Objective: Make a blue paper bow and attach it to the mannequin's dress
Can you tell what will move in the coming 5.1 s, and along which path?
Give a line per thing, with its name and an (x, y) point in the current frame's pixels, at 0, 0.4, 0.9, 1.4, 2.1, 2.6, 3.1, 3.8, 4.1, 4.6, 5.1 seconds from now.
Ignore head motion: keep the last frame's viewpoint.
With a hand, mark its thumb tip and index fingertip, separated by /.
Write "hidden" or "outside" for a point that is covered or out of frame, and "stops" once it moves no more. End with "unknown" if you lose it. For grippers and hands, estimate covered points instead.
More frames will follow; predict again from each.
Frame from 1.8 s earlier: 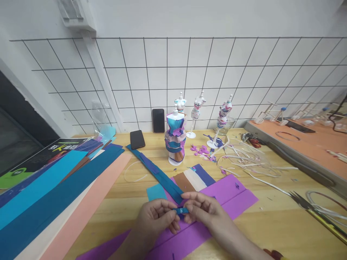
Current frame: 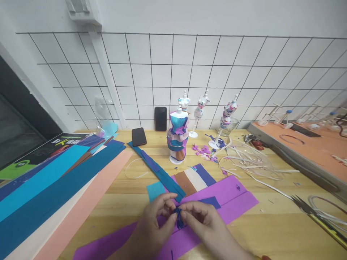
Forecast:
blue pleated paper bow: (179, 217) (177, 214) (178, 215) (178, 216) (177, 217) (177, 218) (179, 214) (179, 215) (177, 213) (176, 210) (179, 211)
left hand: (176, 215)/(179, 199) (175, 209)/(173, 194) (176, 211)/(174, 194) (176, 211)/(174, 195) (175, 210)/(174, 194) (176, 214)/(175, 197) (175, 216)/(175, 196) (178, 222)/(180, 202) (177, 214)/(176, 197) (175, 211)/(174, 193) (180, 222)/(180, 202)
right hand: (179, 211)/(174, 218) (179, 210)/(177, 212) (180, 211)/(184, 218) (181, 212)/(186, 218) (181, 213)/(186, 221) (179, 214)/(183, 218) (181, 208)/(183, 215) (179, 212)/(182, 220) (181, 208)/(182, 216) (178, 216)/(181, 213) (183, 205)/(183, 206)

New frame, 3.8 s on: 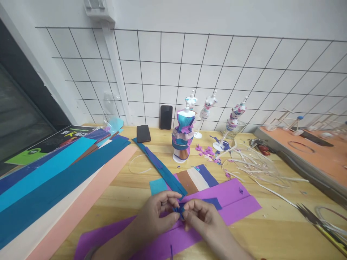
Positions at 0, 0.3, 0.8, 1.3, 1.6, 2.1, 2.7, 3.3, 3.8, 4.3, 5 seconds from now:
left hand: (180, 218)/(182, 199) (179, 211)/(178, 194) (177, 208)/(176, 190) (182, 218)/(182, 199) (183, 217)/(183, 201) (180, 215)/(180, 196) (181, 215)/(181, 196) (180, 215)/(179, 196) (181, 212)/(180, 197) (179, 206)/(176, 191) (179, 207)/(177, 189)
right hand: (181, 208)/(183, 216) (183, 205)/(183, 212) (180, 212)/(182, 210) (186, 202)/(185, 203) (185, 205)/(183, 205) (184, 206)/(184, 200) (184, 208)/(183, 202) (183, 208)/(183, 200) (182, 210)/(182, 202) (180, 215)/(180, 202) (183, 206)/(183, 197)

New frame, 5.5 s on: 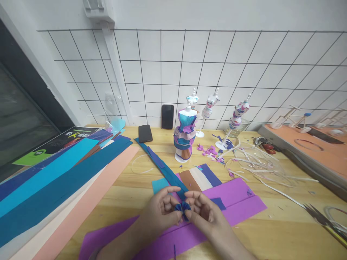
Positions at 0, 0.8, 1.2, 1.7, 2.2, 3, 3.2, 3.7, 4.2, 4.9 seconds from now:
left hand: (184, 213)/(181, 191) (182, 212)/(180, 190) (182, 211)/(180, 190) (182, 210)/(179, 188) (180, 209)/(179, 190) (180, 211)/(180, 189) (180, 209)/(179, 187) (181, 204)/(178, 185) (182, 209)/(180, 190) (182, 209)/(179, 192)
right hand: (186, 208)/(186, 196) (181, 214)/(183, 199) (183, 211)/(183, 198) (184, 214)/(184, 198) (184, 210)/(185, 197) (184, 214)/(183, 198) (184, 212)/(184, 198) (184, 211)/(185, 196) (184, 214)/(183, 197) (185, 214)/(185, 199)

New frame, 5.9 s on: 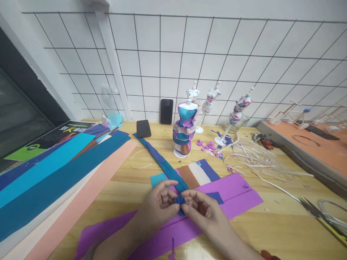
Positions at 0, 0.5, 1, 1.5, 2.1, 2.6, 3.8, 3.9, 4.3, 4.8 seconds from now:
blue pleated paper bow: (180, 204) (181, 205) (182, 209) (184, 214) (181, 209) (178, 205) (178, 196) (177, 196) (179, 197) (178, 199)
left hand: (182, 206)/(179, 186) (181, 203)/(178, 184) (183, 204)/(180, 185) (187, 214)/(185, 191) (182, 203)/(179, 185) (180, 201)/(177, 183) (178, 203)/(175, 182) (179, 203)/(175, 182) (175, 197)/(173, 180) (176, 198)/(176, 184)
right hand: (182, 204)/(181, 198) (184, 200)/(186, 207) (185, 197)/(187, 210) (184, 203)/(188, 218) (185, 192)/(185, 204) (186, 188)/(187, 204) (180, 197)/(182, 208) (182, 195)/(184, 207) (184, 191)/(186, 203) (185, 189)/(182, 194)

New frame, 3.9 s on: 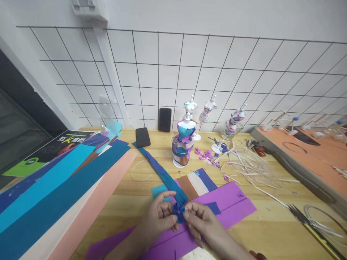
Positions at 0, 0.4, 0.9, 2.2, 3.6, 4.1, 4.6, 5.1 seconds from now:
blue pleated paper bow: (179, 211) (180, 212) (179, 214) (182, 214) (182, 209) (182, 213) (182, 214) (181, 218)
left hand: (180, 219)/(176, 196) (177, 212)/(175, 194) (178, 214)/(177, 198) (172, 214)/(178, 219) (176, 219)/(181, 226) (178, 210)/(178, 211) (179, 213)/(175, 215) (182, 216)/(177, 216)
right hand: (183, 211)/(185, 221) (185, 207)/(187, 217) (186, 206)/(183, 209) (182, 213)/(181, 206) (184, 209)/(183, 201) (184, 210)/(183, 202) (183, 213)/(180, 203) (182, 215)/(178, 210)

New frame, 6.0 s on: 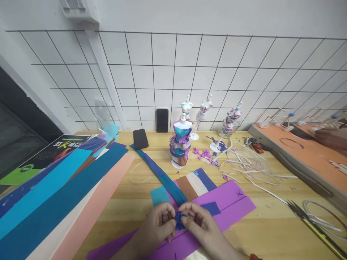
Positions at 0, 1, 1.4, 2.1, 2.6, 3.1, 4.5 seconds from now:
blue pleated paper bow: (180, 220) (180, 221) (179, 221) (178, 223) (179, 227) (178, 221) (176, 215)
left hand: (176, 224)/(174, 220) (179, 220)/(176, 221) (176, 217)/(173, 219) (178, 218)/(173, 220) (180, 222)/(175, 224) (181, 229)/(180, 212) (174, 221)/(176, 204)
right hand: (181, 217)/(180, 216) (181, 217)/(184, 223) (180, 218)/(184, 223) (180, 219)/(184, 225) (179, 219)/(183, 224) (181, 213)/(183, 219) (180, 217)/(180, 208)

